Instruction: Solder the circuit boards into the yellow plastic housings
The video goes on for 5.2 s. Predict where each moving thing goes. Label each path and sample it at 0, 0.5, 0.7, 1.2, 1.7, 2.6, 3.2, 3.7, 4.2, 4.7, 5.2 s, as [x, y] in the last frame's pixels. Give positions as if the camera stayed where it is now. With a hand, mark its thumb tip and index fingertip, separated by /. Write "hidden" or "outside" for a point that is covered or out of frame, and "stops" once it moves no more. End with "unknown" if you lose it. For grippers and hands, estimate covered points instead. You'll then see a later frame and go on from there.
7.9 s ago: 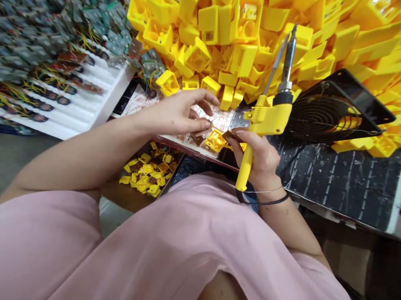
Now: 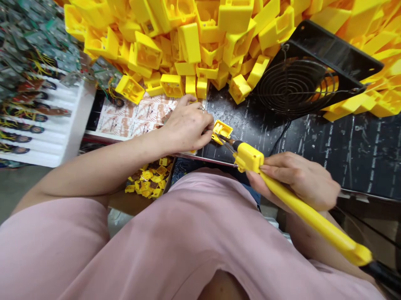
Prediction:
yellow soldering gun: [249, 158] [264, 152] [272, 154] [261, 152] [276, 149] [284, 148] [322, 150] [290, 119] [249, 126] [258, 124] [256, 124]
yellow plastic housing: [221, 133] [221, 133] [221, 133] [221, 133] [221, 133] [191, 146] hidden hidden hidden hidden hidden
yellow plastic housing: hidden hidden hidden hidden hidden hidden [203, 126] [230, 140] stops
yellow plastic housing: hidden hidden hidden hidden hidden hidden hidden hidden [181, 119] [195, 128] [201, 123]
left hand: [209, 129]/[207, 133] [210, 129]/[208, 134] [208, 124]/[209, 126] [214, 122]/[212, 124] [214, 124]/[211, 126] [183, 152]/[195, 139] [202, 119]/[214, 116] [164, 91]/[165, 88] [184, 130]/[191, 109] [205, 127]/[200, 103] [212, 130]/[201, 105]
right hand: [250, 169]/[262, 176] [263, 161]/[294, 138] [264, 165]/[281, 158] [256, 161]/[268, 167] [259, 162]/[275, 166] [276, 158]/[298, 146] [278, 176]/[337, 149] [251, 142]/[253, 134] [229, 150]/[222, 140] [223, 152]/[226, 134] [224, 152]/[231, 133]

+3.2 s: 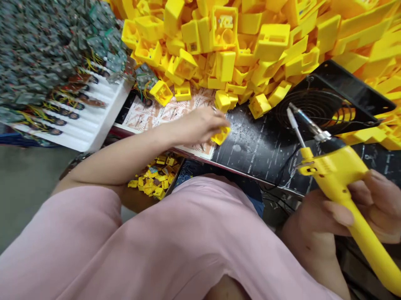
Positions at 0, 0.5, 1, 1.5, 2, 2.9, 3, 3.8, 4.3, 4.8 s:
yellow soldering gun: [335, 169] [306, 138] [266, 139] [275, 138] [273, 138] [269, 139] [263, 136] [242, 132] [254, 135] hidden
yellow plastic housing: [221, 133] [245, 149] [242, 151] [241, 152] [242, 151] [238, 152] [237, 152] [237, 154] [238, 155] [248, 155]
yellow plastic housing: hidden hidden [202, 125] [213, 134] [219, 131] [223, 138] [223, 138] [222, 150] [227, 150] [227, 150]
green circuit board with wires: hidden hidden hidden hidden hidden hidden [146, 87] [181, 139] [201, 146] [201, 146]
left hand: [220, 127]/[230, 125] [187, 97]/[188, 94] [202, 134]/[210, 116] [222, 135]/[219, 113] [227, 138]/[220, 114] [152, 83]/[154, 84] [155, 89]/[150, 88] [186, 132]/[186, 135] [192, 134]/[193, 125] [211, 142]/[213, 144]
right hand: [291, 189]/[349, 170] [265, 154]/[269, 147] [242, 159]/[240, 148] [236, 160]/[244, 143] [237, 160]/[249, 143] [228, 160]/[239, 143] [226, 159]/[235, 142] [220, 157]/[218, 144] [225, 158]/[231, 140] unknown

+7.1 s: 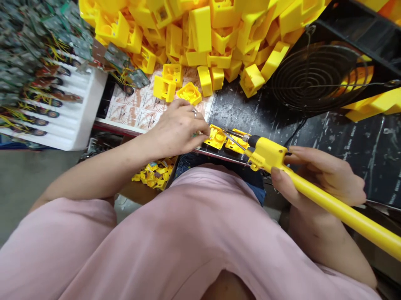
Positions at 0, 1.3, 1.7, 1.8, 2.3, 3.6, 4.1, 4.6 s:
yellow soldering gun: [268, 155] hidden [297, 126] [284, 123] [274, 112] [281, 113] [310, 130] [340, 147]
yellow plastic housing: [237, 141] [237, 141] [237, 141] [237, 141] [241, 130] stops
yellow plastic housing: [189, 94] [189, 94] [189, 94] [189, 94] [222, 112] [220, 126] stops
left hand: [205, 133]/[202, 137] [207, 125]/[204, 130] [200, 108]/[199, 110] [192, 96]/[185, 88] [213, 118]/[226, 108] [190, 96]/[197, 90] [207, 108]/[207, 109] [204, 117]/[205, 119]

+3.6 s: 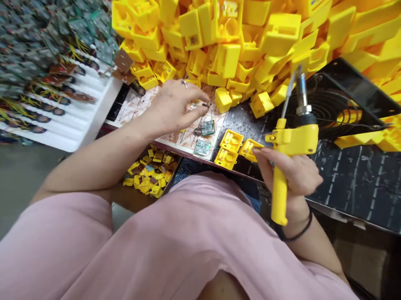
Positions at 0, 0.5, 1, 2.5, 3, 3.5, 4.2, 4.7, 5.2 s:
yellow soldering gun: [294, 140] [317, 156] [338, 172] [267, 168] [275, 164] [282, 161] [280, 163] [266, 162] [286, 164]
left hand: [208, 112]/[212, 106] [220, 122]/[218, 123] [218, 131]/[216, 132] [219, 140]/[215, 142] [220, 140]/[216, 142] [220, 141]/[225, 130] [219, 130]/[219, 132] [224, 129]/[220, 132] [224, 129]/[220, 133]

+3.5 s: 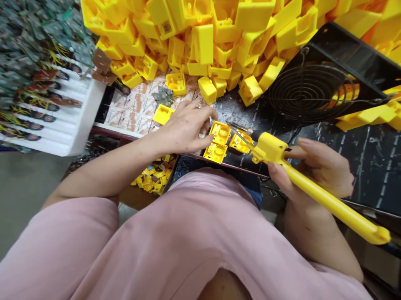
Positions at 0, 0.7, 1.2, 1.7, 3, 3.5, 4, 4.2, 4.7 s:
yellow soldering gun: [271, 150] [270, 152] [255, 153] [275, 153] [273, 131] [259, 119] [274, 135] [280, 136] [275, 129]
yellow plastic housing: [241, 142] [241, 142] [241, 142] [241, 142] [240, 139] [230, 131] [239, 144] [239, 143] [231, 140]
yellow plastic housing: [220, 133] [220, 133] [220, 133] [220, 133] [220, 133] [220, 133] [210, 124] [210, 124] [217, 127]
yellow plastic housing: [164, 114] [164, 114] [164, 114] [164, 114] [107, 105] [113, 106] stops
green circuit board with wires: [164, 97] [164, 97] [164, 97] [164, 97] [166, 100] [174, 84] [209, 104] [209, 104] hidden
left hand: [208, 135]/[213, 122] [207, 123]/[208, 125] [212, 121]/[210, 125] [213, 122]/[210, 126] [166, 106]/[163, 91] [183, 83]/[181, 81] [199, 131]/[201, 117] [209, 124]/[207, 118] [215, 129]/[213, 131]
right hand: [265, 162]/[303, 141] [265, 162]/[288, 147] [250, 162]/[264, 167] [262, 161]/[273, 167] [242, 147]/[241, 136] [233, 142]/[233, 128] [239, 154]/[243, 143] [242, 157]/[248, 144] [238, 154]/[244, 144]

